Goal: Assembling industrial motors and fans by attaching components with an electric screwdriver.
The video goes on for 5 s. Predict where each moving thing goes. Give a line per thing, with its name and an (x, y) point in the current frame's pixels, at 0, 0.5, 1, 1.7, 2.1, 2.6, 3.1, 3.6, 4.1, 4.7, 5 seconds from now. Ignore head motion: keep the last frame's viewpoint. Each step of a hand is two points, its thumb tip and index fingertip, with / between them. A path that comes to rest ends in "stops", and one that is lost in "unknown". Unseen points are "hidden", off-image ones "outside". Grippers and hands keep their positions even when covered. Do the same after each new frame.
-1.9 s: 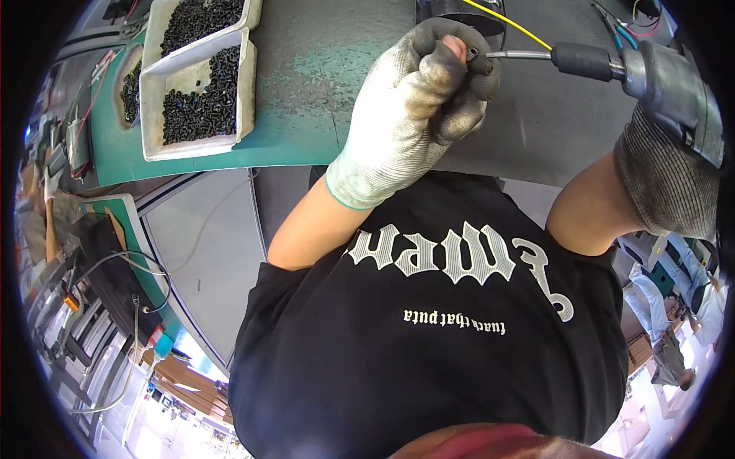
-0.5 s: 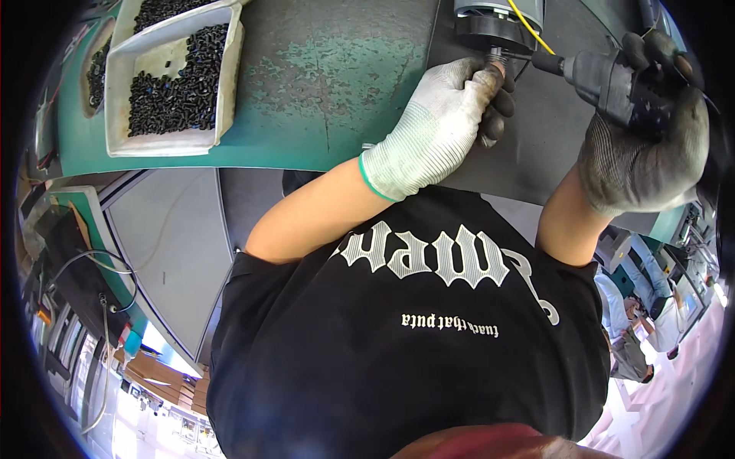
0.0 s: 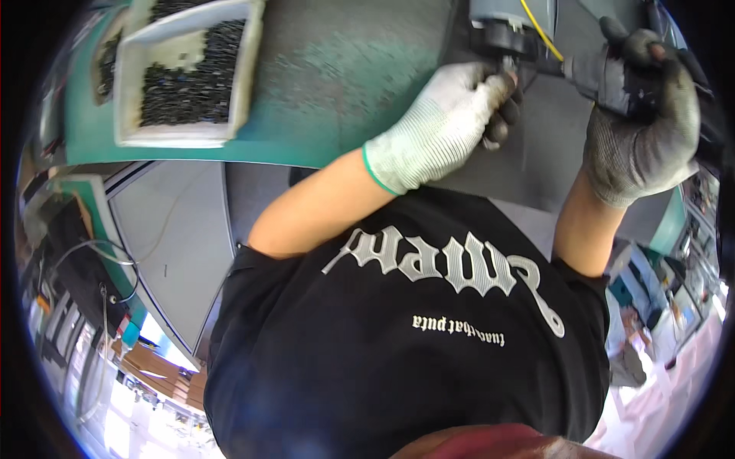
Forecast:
power screwdriver with orange hose: (614, 83) (696, 190) (710, 190) stops
blue-handled pliers: (634, 80) (634, 80) (634, 80) (634, 85) (634, 85) (695, 174) (711, 253) (687, 109) outside (716, 187) hidden
gray cylindrical motor with fan: (511, 21) outside outside outside outside outside outside outside (523, 0) (689, 147) (645, 151)
small black retaining ring: hidden hidden hidden hidden hidden hidden (650, 126) (638, 36) (647, 64) (655, 97) (648, 105)
left hand: (515, 82)/(519, 103) (175, 49)/(172, 51) (114, 55)/(108, 45) (105, 53)/(107, 52) (91, 71)/(92, 59) (552, 22)/outside unknown
right hand: (688, 104)/(669, 65) (695, 171)/(695, 166) (651, 134)/(674, 149) (626, 92)/(639, 83) (626, 94)/(637, 83) (657, 154)/(696, 143) unknown

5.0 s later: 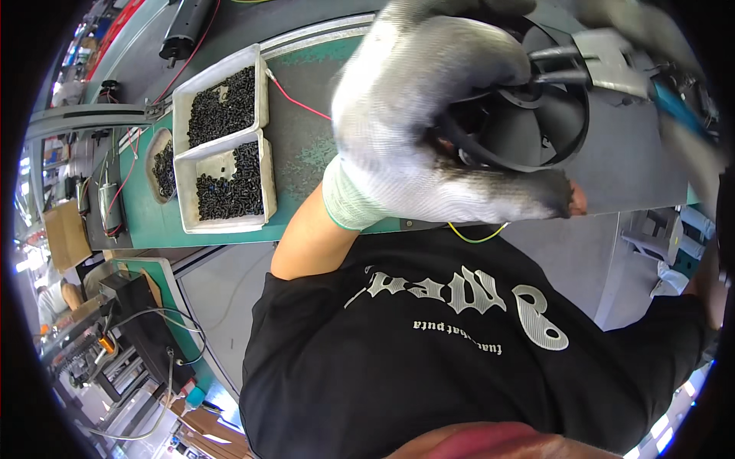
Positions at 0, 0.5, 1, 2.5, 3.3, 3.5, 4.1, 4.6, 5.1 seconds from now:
power screwdriver with orange hose: (671, 87) (671, 87) (671, 87) (671, 87) (671, 87) (671, 87) (655, 92) (611, 106) (580, 138)
blue-handled pliers: (614, 65) (570, 58) stops
gray cylindrical motor with fan: (517, 109) (538, 92) outside hidden outside stops
gray cylindrical motor with fan: (186, 25) (186, 25) (186, 25) outside (429, 48) (441, 67) stops
small black screw: hidden hidden hidden hidden hidden hidden (418, 98) (470, 118) (476, 157)
small black retaining ring: (526, 66) (545, 76) hidden hidden hidden hidden hidden hidden hidden
left hand: (556, 153)/(533, 25) (562, 168)/outside (293, 268)/(302, 250) (163, 202)/(152, 209) (225, 82)/(213, 74) (209, 95)/(199, 94) (382, 100)/(411, 71) (453, 117)/(475, 112) (461, 146)/(490, 167)
right hand: (605, 49)/outside (509, 132)/(530, 86) outside outside (425, 158)/(432, 149) (587, 134)/(570, 100) (666, 96)/(658, 70) (618, 92)/(598, 52) (623, 125)/(601, 88)

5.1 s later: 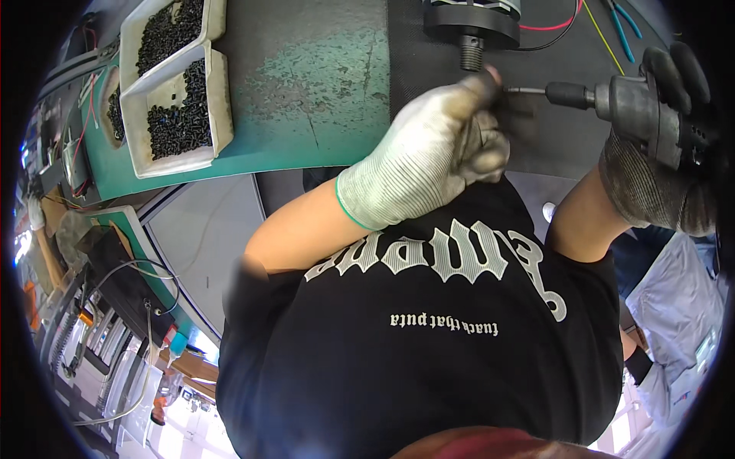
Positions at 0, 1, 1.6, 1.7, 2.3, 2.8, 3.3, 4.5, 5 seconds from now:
power screwdriver with orange hose: (643, 112) (622, 86) (688, 109) (673, 99) (662, 121) (691, 176) (658, 153) (704, 130) hidden
gray cylindrical motor with fan: (472, 14) (512, 23) outside outside outside outside outside outside outside
small black screw: hidden hidden hidden hidden hidden (553, 103) (534, 108) hidden hidden
left hand: (485, 71)/(519, 106) (522, 80)/(501, 75) (496, 62)/(506, 77) (491, 68)/(506, 82) (176, 100)/(164, 93) (533, 92)/(557, 110) (518, 87)/(540, 119) (494, 61)/(511, 79) (371, 105)/(396, 117)

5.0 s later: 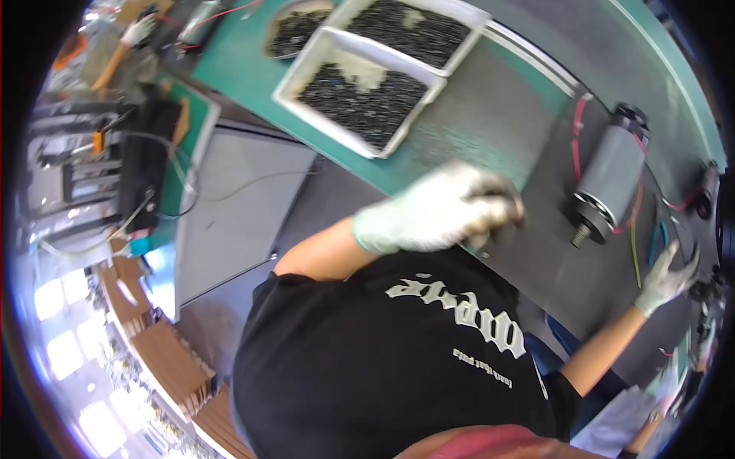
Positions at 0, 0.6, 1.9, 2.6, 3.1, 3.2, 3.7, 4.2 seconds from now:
blue-handled pliers: (659, 239) (665, 232) (645, 227) (631, 210) (651, 163) (655, 178) (683, 278) (672, 261)
gray cylindrical motor with fan: (612, 172) (612, 172) (612, 172) (612, 172) (596, 155) (598, 170) (674, 247) (650, 268)
small black retaining ring: hidden hidden (637, 182) (629, 167) (650, 198) (655, 206) (670, 235) (659, 261)
left hand: (513, 211)/(508, 224) (297, 19)/(293, 12) (628, 182)/(638, 194) (619, 169)/(623, 168) (632, 116)/(599, 94) (642, 128)/(606, 104) (671, 294)/(688, 162) (625, 335)/(692, 271)
right hand: (676, 240)/(697, 243) (658, 233)/(667, 230) (631, 229)/(662, 209) (615, 220)/(642, 188) (648, 171)/(640, 161) (647, 183)/(639, 167) (676, 304)/(694, 252) unknown

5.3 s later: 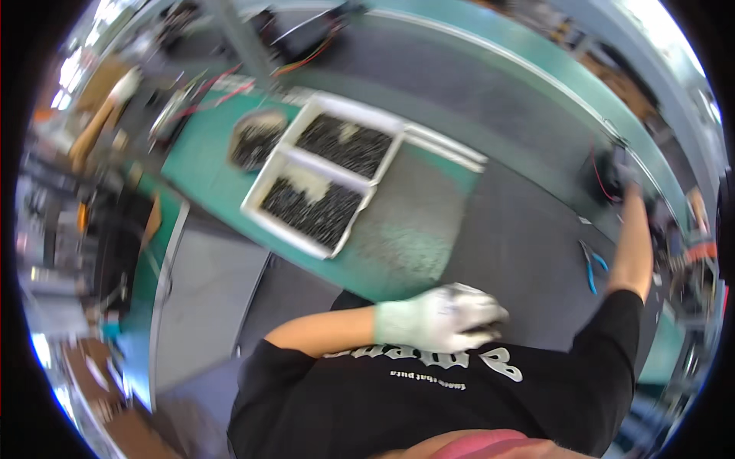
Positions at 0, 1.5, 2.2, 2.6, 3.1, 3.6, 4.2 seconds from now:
power screwdriver with orange hose: (671, 244) (671, 244) (671, 244) (671, 244) (651, 231) (647, 276) (607, 258)
gray cylindrical motor with fan: (612, 172) hidden (594, 171) stops
gray cylindrical motor with fan: (308, 32) (345, 43) (513, 203) stops
left hand: (489, 319)/(494, 301) (191, 207)/(173, 201) (315, 145)/(303, 130) (292, 139)/(286, 123) (278, 138)/(286, 116) (300, 139)/(300, 120) (304, 141)/(303, 126)
right hand: (580, 141)/(578, 138) (375, 58)/(392, 56) (501, 261)/(505, 262) (596, 262)/(612, 260) (593, 223)/(597, 212) (567, 258)/(574, 243) (584, 265)/(590, 248)

